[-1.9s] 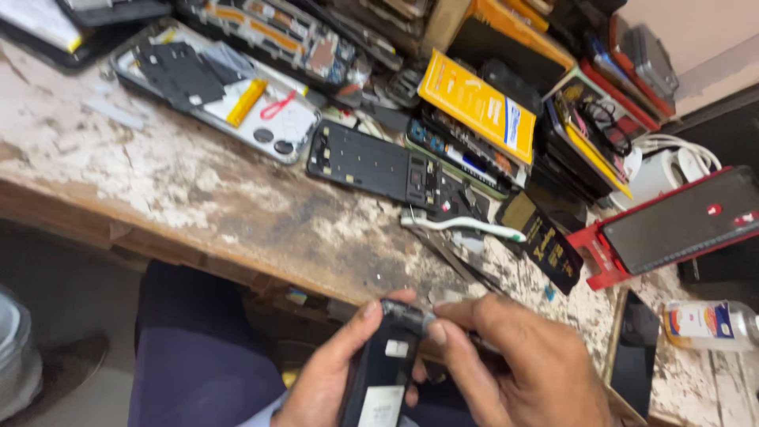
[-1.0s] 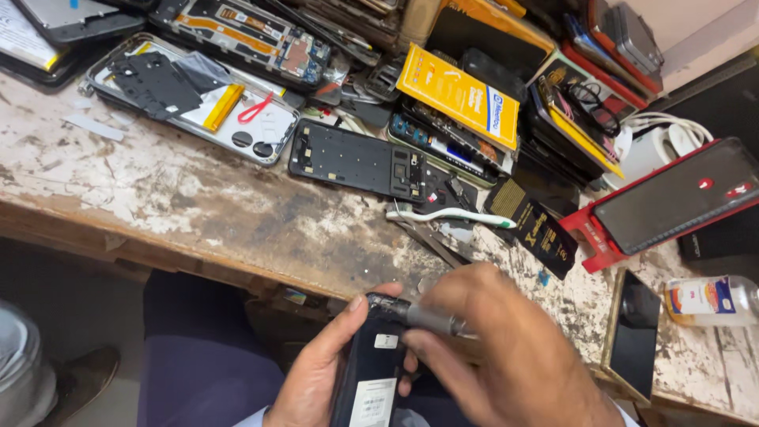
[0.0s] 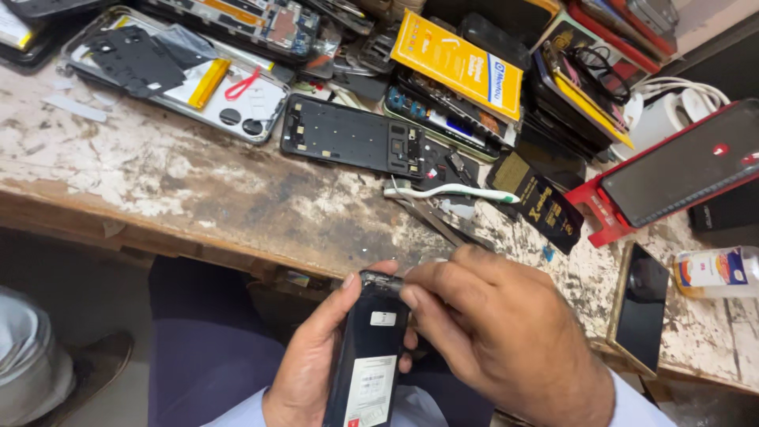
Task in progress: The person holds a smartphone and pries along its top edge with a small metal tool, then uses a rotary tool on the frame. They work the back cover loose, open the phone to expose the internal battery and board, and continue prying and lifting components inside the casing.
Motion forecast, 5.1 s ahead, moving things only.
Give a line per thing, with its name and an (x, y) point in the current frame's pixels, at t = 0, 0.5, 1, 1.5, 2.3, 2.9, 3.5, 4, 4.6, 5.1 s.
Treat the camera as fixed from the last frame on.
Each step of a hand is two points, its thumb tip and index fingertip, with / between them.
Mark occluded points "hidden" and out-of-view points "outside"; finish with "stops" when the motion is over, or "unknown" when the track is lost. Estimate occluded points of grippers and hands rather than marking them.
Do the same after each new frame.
small silver screwdriver: (403, 286) (425, 290) (420, 292) (409, 297) (403, 293) (405, 296) (404, 296) (406, 296) (570, 275) (561, 280)
left hand: (350, 279)/(397, 267) (348, 278)/(396, 269) (338, 271)/(396, 266) (340, 272)/(394, 267) (339, 274)/(393, 267) (340, 272)/(396, 266) (340, 271)/(396, 266) (342, 268)/(399, 264) (327, 275)/(387, 269) (320, 276)/(381, 267)
right hand: (411, 301)/(417, 280) (417, 317)/(421, 271) (425, 308)/(428, 275) (414, 311)/(408, 286) (411, 305)/(409, 284) (411, 309)/(410, 285) (407, 310)/(405, 290) (403, 307)/(406, 287) (540, 265)/(552, 259) (542, 268)/(544, 262)

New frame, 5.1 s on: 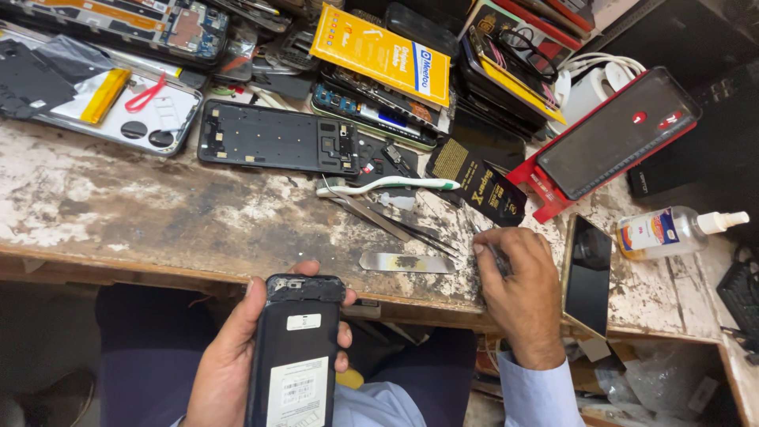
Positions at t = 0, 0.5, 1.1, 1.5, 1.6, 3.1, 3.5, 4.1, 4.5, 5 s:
black smartphone with white labels: (298, 358) (302, 360) (302, 357) (300, 360) (284, 363) hidden hidden (313, 279) (303, 345) (305, 348)
small silver screwdriver: (498, 259) (497, 251) (496, 241) stops
left hand: (249, 283)/(316, 266) (257, 278)/(324, 264) (263, 272)/(329, 260) (252, 281)/(318, 268) (230, 289)/(300, 275) outside outside (221, 234)/(273, 212) (262, 270)/(323, 256) (262, 268)/(330, 254)
right hand: (480, 248)/(481, 243) (447, 253)/(452, 236) (467, 249)/(466, 235) (437, 268)/(439, 257) (425, 274)/(427, 264) unknown

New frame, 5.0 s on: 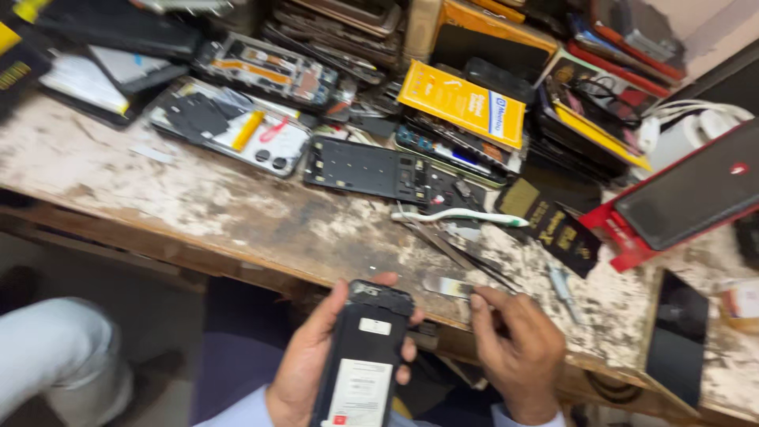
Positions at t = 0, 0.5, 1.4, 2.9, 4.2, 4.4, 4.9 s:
curved metal tweezers: (438, 243) (438, 243) (438, 243) (397, 293) (392, 298) (387, 301) (386, 306)
left hand: (336, 282)/(393, 277) (341, 283)/(400, 282) (336, 274)/(395, 273) (347, 287)/(404, 292) (348, 289)/(404, 287) stops
right hand: (473, 295)/(480, 287) (474, 300)/(480, 289) (469, 278)/(474, 267) (413, 313)/(406, 295) (398, 326)/(392, 308) (395, 328)/(391, 305) (388, 334)/(386, 311)

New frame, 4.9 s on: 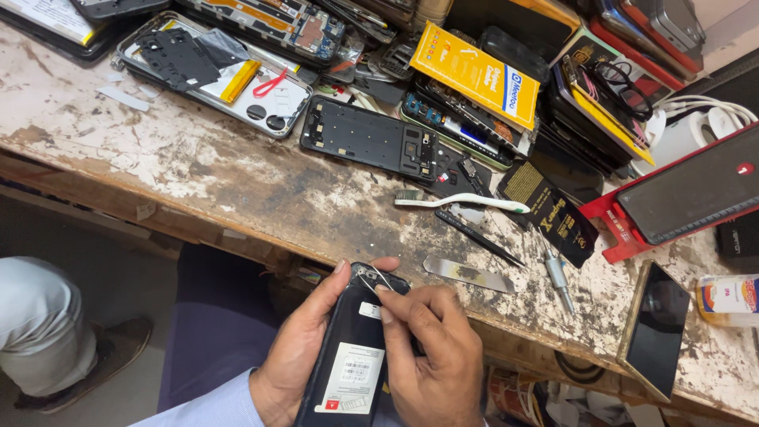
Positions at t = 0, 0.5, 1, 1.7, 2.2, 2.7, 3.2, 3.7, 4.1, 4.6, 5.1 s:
curved metal tweezers: (383, 285) (385, 287) (383, 287) (383, 289) (388, 291) (385, 290) (387, 289) (401, 298) (406, 302) (412, 299) (405, 291)

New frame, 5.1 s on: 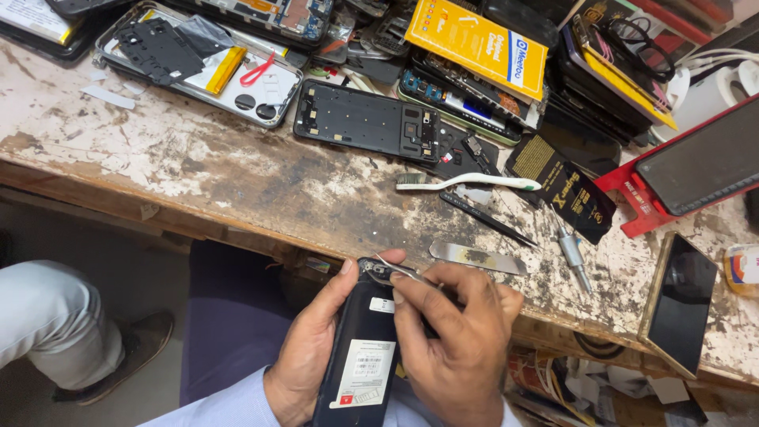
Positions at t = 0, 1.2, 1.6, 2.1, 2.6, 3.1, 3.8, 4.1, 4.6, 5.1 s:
curved metal tweezers: (412, 276) (406, 269) (402, 268) (402, 268) (402, 270) (403, 270) (402, 271) (401, 271) (432, 266) (406, 274)
right hand: (397, 301)/(401, 280) (401, 291)/(404, 277) (398, 288)/(399, 275) (400, 289)/(399, 279) (402, 285)/(398, 279) (406, 284)/(402, 277) (404, 288)/(401, 279) (402, 289)/(399, 280) (413, 281)/(421, 268) (402, 290)/(403, 278)

